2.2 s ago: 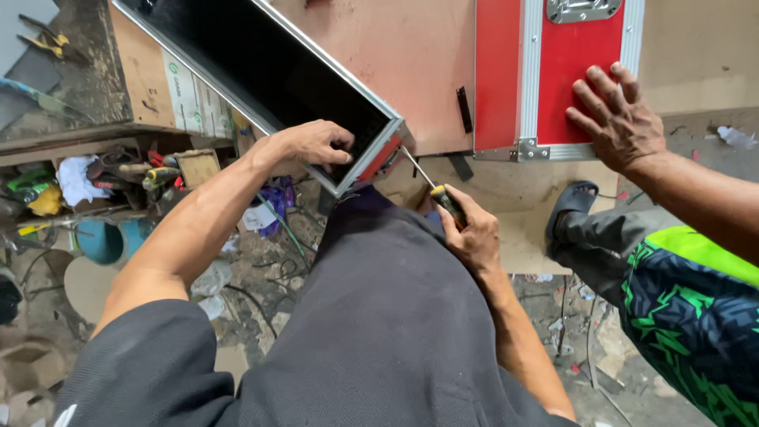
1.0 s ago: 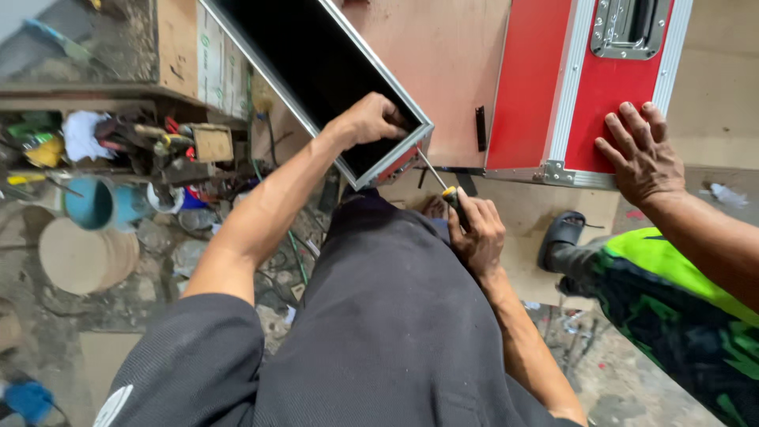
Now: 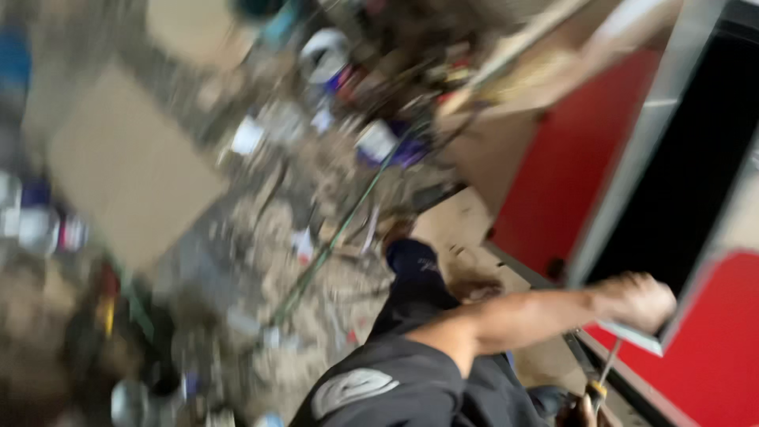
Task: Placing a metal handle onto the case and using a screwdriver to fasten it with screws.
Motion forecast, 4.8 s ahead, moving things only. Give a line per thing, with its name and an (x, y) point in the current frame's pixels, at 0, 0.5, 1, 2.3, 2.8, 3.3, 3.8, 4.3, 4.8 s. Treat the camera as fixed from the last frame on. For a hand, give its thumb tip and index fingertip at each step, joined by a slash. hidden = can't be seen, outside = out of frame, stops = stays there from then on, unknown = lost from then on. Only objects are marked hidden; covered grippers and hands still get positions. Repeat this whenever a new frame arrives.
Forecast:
open red case with aluminum trim and black interior: (652, 178) (652, 180) (652, 181) (571, 246) (578, 238) (578, 243) (581, 241) (583, 242) (588, 240)
screwdriver with black and yellow handle: (596, 388) (574, 381) (554, 375) (523, 351) (531, 353) (520, 347) (522, 350) (531, 350) (537, 359)
right hand: (591, 406)/(607, 412) (591, 238)/(592, 234) (546, 386)/(551, 392) (505, 361)/(526, 359) (522, 371)/(511, 358) (514, 361)/(509, 361) (515, 362)/(517, 351) (518, 363)/(526, 360) (523, 368)/(537, 366)

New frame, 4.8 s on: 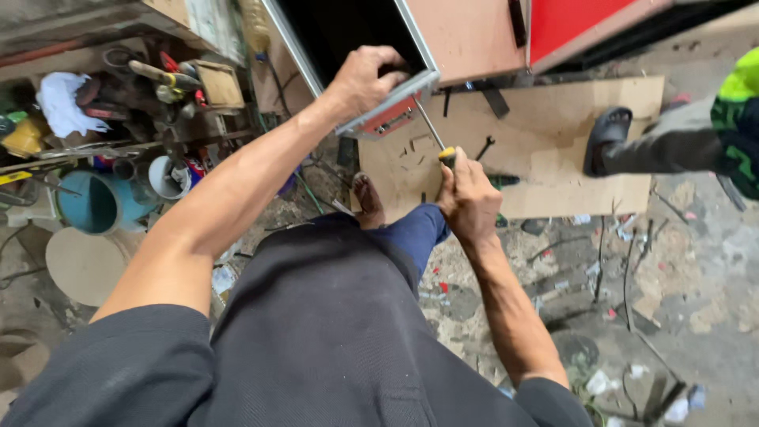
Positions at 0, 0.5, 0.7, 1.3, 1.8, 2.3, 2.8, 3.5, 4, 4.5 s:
open red case with aluminum trim and black interior: (346, 36) (347, 41) (350, 52) (351, 60) (350, 41) (350, 42) (346, 46) (353, 47) (349, 50) (351, 63)
right hand: (448, 173)/(455, 156) (441, 176)/(455, 150) (446, 169)/(437, 164) (440, 168)/(436, 142) (442, 168)/(446, 141) (440, 169)/(443, 143) (438, 171)/(442, 143) (442, 168)/(444, 141) (440, 170)/(443, 141) (449, 158)/(437, 147)

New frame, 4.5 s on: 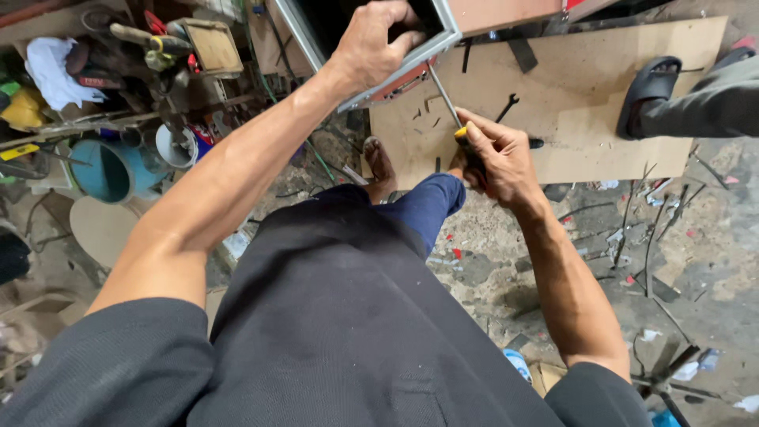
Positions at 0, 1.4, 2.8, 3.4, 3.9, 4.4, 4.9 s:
open red case with aluminum trim and black interior: (356, 21) (351, 5) outside outside outside outside outside
screwdriver with black and yellow handle: (463, 134) (459, 135) hidden outside outside outside (545, 78)
left hand: (426, 38)/(422, 39) (421, 42)/(422, 38) (370, 141)/(416, 127) (267, 82)/(276, 106) outside unknown

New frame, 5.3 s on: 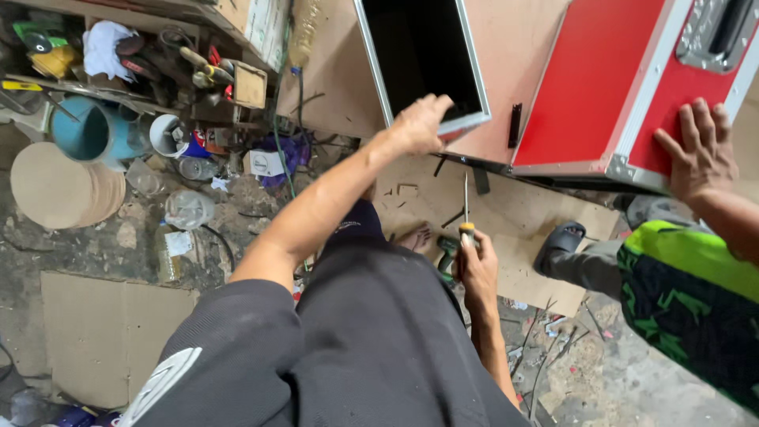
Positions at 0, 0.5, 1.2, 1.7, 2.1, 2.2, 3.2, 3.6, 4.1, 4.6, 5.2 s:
open red case with aluminum trim and black interior: (421, 47) (427, 75) (430, 86) (431, 97) (427, 72) (425, 65) (426, 79) (426, 80) (434, 81) (430, 73) (420, 52)
screwdriver with black and yellow handle: (466, 228) (485, 187) (484, 185) (479, 187) (481, 186) (482, 184) (482, 188) (482, 189) (488, 188) (485, 188) (480, 188)
left hand: (448, 154)/(457, 111) (469, 116)/(468, 113) (473, 119)/(474, 117) (471, 118)/(474, 115) (470, 119)/(472, 115) (470, 120)/(471, 117) (472, 121)/(473, 120) (473, 123)/(476, 120) (474, 122)/(475, 121) (474, 122)/(474, 120) (476, 120)/(479, 116)
right hand: (468, 243)/(466, 236) (483, 217)/(498, 193) (484, 213)/(498, 191) (483, 208)/(489, 193) (479, 209)/(491, 205) (483, 205)/(489, 201) (480, 209)/(492, 198) (489, 204)/(479, 201) (494, 199)/(482, 206) (486, 204)/(494, 191) (483, 202)/(489, 182)

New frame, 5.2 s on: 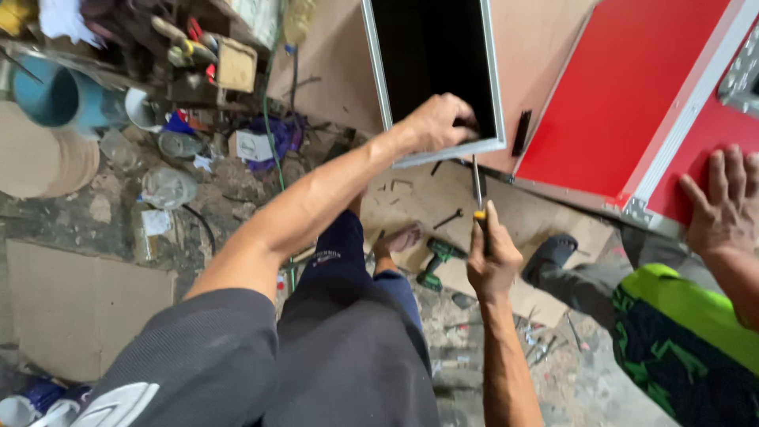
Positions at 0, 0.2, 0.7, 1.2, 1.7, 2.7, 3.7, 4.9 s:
open red case with aluminum trim and black interior: (429, 53) (428, 43) (432, 62) (434, 76) (432, 94) (440, 88) (449, 97) (427, 18)
screwdriver with black and yellow handle: (480, 215) (482, 215) (484, 215) (481, 209) (482, 215) (457, 229) (431, 224) (426, 217)
left hand: (484, 139)/(487, 133) (481, 140)/(484, 135) (483, 140)/(484, 136) (480, 140)/(479, 138) (477, 141)/(477, 142) (467, 142)/(450, 129) (430, 148)/(438, 142) (425, 153)/(430, 142)
right hand: (482, 230)/(491, 210) (489, 231)/(485, 211) (488, 224)/(485, 204) (472, 226)/(486, 201) (492, 219)/(473, 202) (447, 253)/(457, 225) (423, 243)/(441, 226) (413, 244)/(435, 229)

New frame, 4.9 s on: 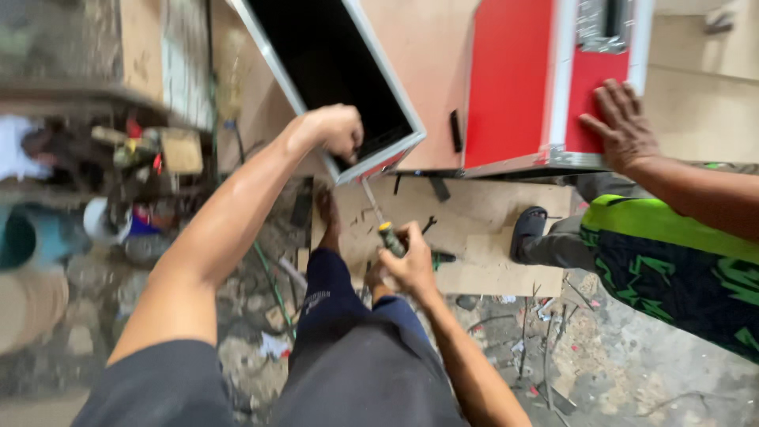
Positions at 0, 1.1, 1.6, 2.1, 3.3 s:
open red case with aluminum trim and black interior: (323, 65) (302, 22) (304, 31) (349, 102) (352, 117)
left hand: (362, 172)/(364, 162) (357, 171)/(357, 162) (347, 173)/(349, 165) (356, 176)/(361, 162) (355, 180)/(353, 166)
right hand: (382, 255)/(397, 235) (382, 255)/(391, 246) (391, 246)/(398, 244) (401, 240)/(386, 242) (403, 238)/(388, 245)

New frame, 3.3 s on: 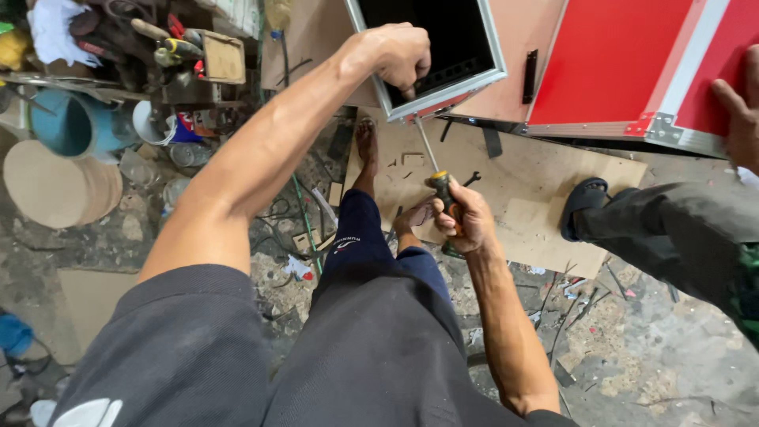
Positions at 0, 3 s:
open red case with aluminum trim and black interior: (425, 30) outside
left hand: (413, 112)/(414, 95) (244, 102)/(247, 93)
right hand: (454, 189)/(435, 194) (447, 58)/outside

